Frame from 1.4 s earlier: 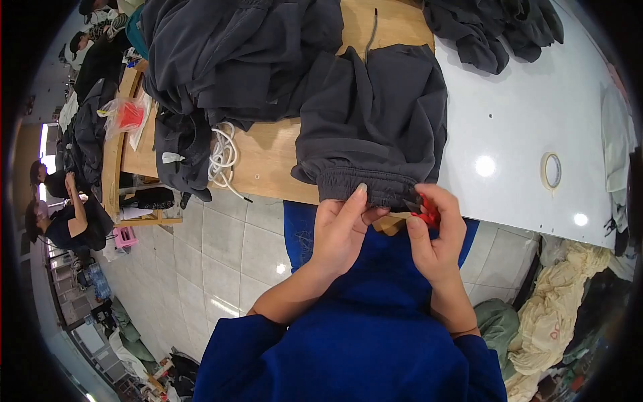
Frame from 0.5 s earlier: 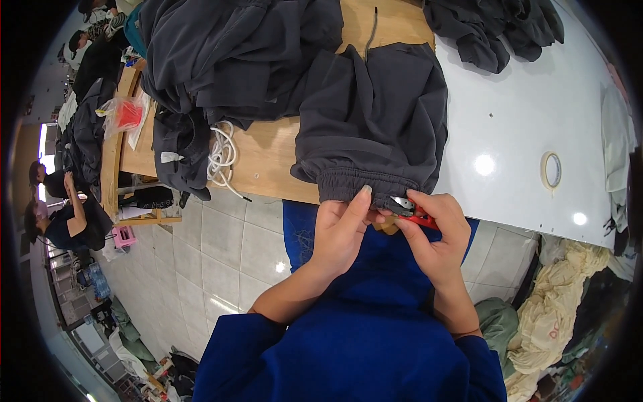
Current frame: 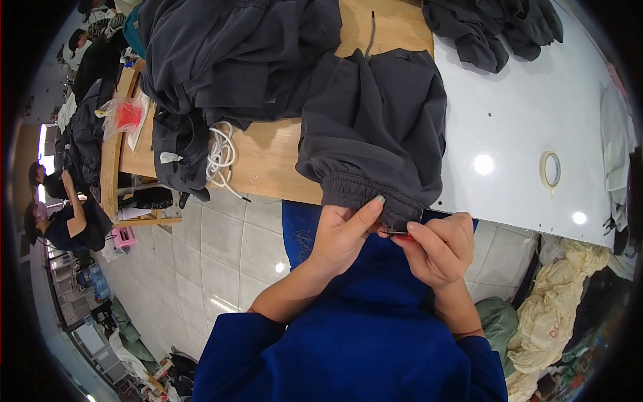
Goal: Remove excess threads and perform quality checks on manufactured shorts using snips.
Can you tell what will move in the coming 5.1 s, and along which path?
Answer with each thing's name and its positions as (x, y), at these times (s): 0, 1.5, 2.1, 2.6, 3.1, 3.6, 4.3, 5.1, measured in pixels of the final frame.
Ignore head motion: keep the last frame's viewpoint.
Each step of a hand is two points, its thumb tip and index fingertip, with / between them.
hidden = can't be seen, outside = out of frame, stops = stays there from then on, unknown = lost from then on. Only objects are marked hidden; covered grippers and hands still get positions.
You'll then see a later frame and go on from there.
red-handled thread snips: (404, 235) (425, 245) (420, 243) (418, 242) (422, 244) (420, 243) (419, 242) (399, 264)
left hand: (374, 204)/(384, 185) (378, 204)/(383, 184) (383, 211)/(380, 188) (384, 213)/(380, 190) (384, 213)/(382, 191) (385, 211)/(384, 192) (378, 210)/(377, 188) (370, 197)/(378, 195)
right hand: (396, 239)/(409, 226) (408, 243)/(422, 220) (411, 241)/(418, 224) (409, 242)/(415, 226) (412, 241)/(418, 226) (411, 241)/(417, 222) (408, 238)/(414, 223) (391, 268)/(395, 246)

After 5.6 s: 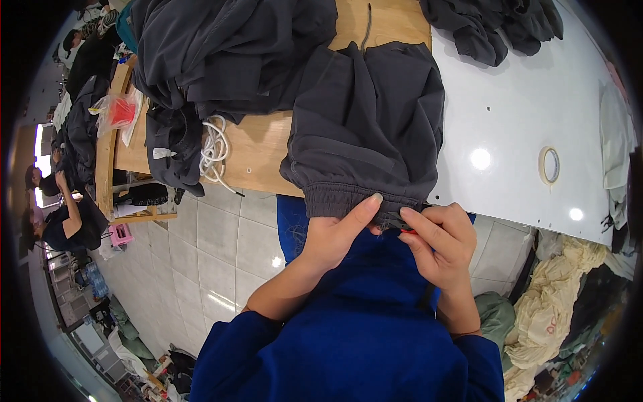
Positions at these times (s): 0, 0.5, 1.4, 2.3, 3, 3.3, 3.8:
red-handled thread snips: (407, 230) (404, 228) (386, 268) (420, 214) (422, 218) stops
left hand: (372, 199)/(379, 193) (378, 196)/(381, 191) (366, 176)/(380, 175) (373, 202)/(378, 178) (377, 206)/(380, 186) (377, 205)/(383, 186) (377, 204)/(385, 189)
right hand: (400, 237)/(405, 212) (400, 239)/(403, 215) (378, 241)/(376, 228) (410, 224)/(423, 199) stops

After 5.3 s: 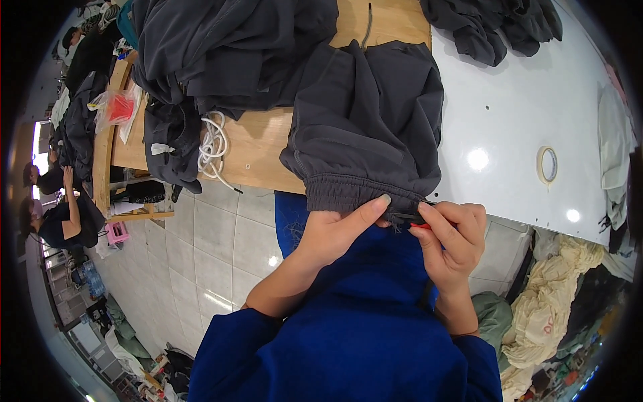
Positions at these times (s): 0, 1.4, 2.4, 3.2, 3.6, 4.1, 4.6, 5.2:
red-handled thread snips: (418, 223) (401, 254) (424, 212) (414, 216) (414, 218) (418, 220) (397, 261) (413, 217)
left hand: (380, 203)/(389, 188) (362, 192)/(386, 178) (387, 211)/(387, 179) (381, 204)/(380, 176) (386, 210)/(386, 181) (377, 211)/(377, 174) (353, 185)/(380, 170) (360, 190)/(378, 171)
right hand: (409, 229)/(420, 206) (382, 227)/(393, 206) (412, 222)/(427, 195) (407, 227)/(419, 202) (407, 228)/(420, 204) (410, 231)/(426, 204) (368, 292)/(378, 239) (405, 229)/(414, 197)

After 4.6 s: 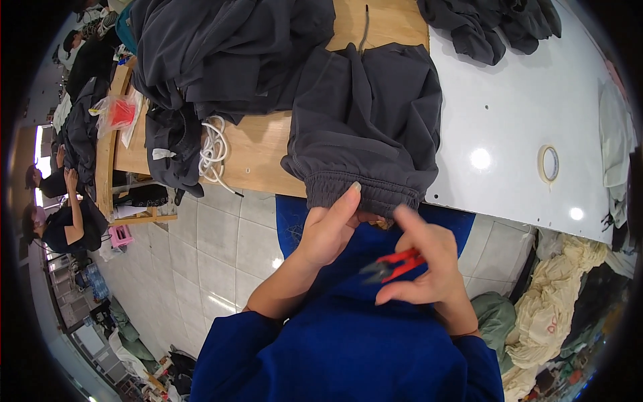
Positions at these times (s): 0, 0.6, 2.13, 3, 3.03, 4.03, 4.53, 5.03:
dark gray drawstring shorts: (364, 129) (360, 130) (362, 131) (362, 135) (362, 135) (364, 133) (363, 130) (371, 147)
red-handled thread snips: (395, 264) (410, 220) (408, 228) (408, 231) (408, 231) (412, 266) (429, 219) (434, 173)
left hand: (349, 189)/(377, 173) (357, 194)/(375, 175) (363, 194)/(379, 178) (370, 202)/(381, 189) (370, 203)/(381, 190) (351, 193)/(367, 172) (366, 229)/(381, 197) (368, 226)/(378, 216)
right hand: (366, 295)/(375, 242) (403, 232)/(411, 200) (398, 233)/(410, 207) (399, 237)/(412, 215) (400, 237)/(412, 215) (373, 264)/(387, 236) (410, 211)/(409, 179) (410, 173)/(404, 177)

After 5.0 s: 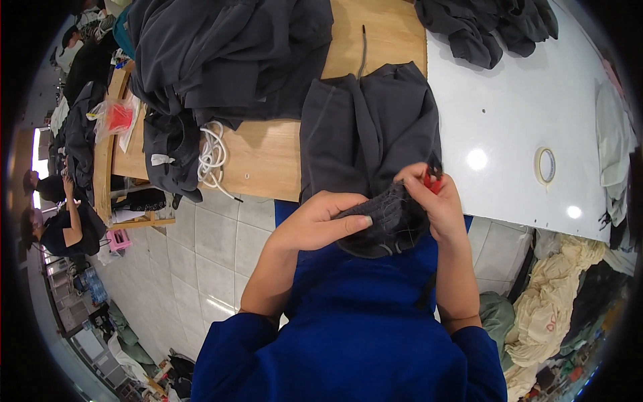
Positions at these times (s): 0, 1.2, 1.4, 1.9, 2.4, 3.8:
red-handled thread snips: (432, 178) (417, 217) (414, 217) (408, 219) (426, 223) (409, 227)
left hand: (367, 231)/(377, 221) (363, 185)/(372, 198) (368, 190)/(375, 201) (369, 195)/(373, 207) (370, 193)/(374, 206) (374, 203)/(375, 209)
right hand: (408, 178)/(403, 182) (410, 228)/(417, 198) (401, 229)/(410, 200) (398, 230)/(407, 205) (399, 236)/(416, 203) (407, 238)/(414, 216)

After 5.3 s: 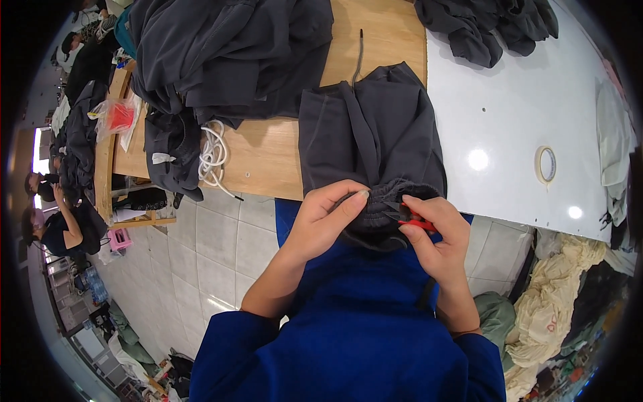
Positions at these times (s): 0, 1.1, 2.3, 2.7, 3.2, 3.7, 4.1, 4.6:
red-handled thread snips: (411, 218) (414, 219) (470, 190) (429, 227) (434, 269) (421, 218) (422, 220) (432, 219)
left hand: (362, 196)/(373, 198) (369, 198)/(380, 202) (366, 208)/(366, 196) (375, 209)/(374, 205) (374, 204)/(373, 199) (374, 216)/(374, 213) stops
right hand: (401, 228)/(408, 201) (403, 226)/(411, 202) (444, 182)/(442, 180) (400, 210)/(401, 196) (400, 257)/(416, 226) (415, 227)/(424, 200) (413, 231)/(417, 206) (413, 232)/(424, 203)

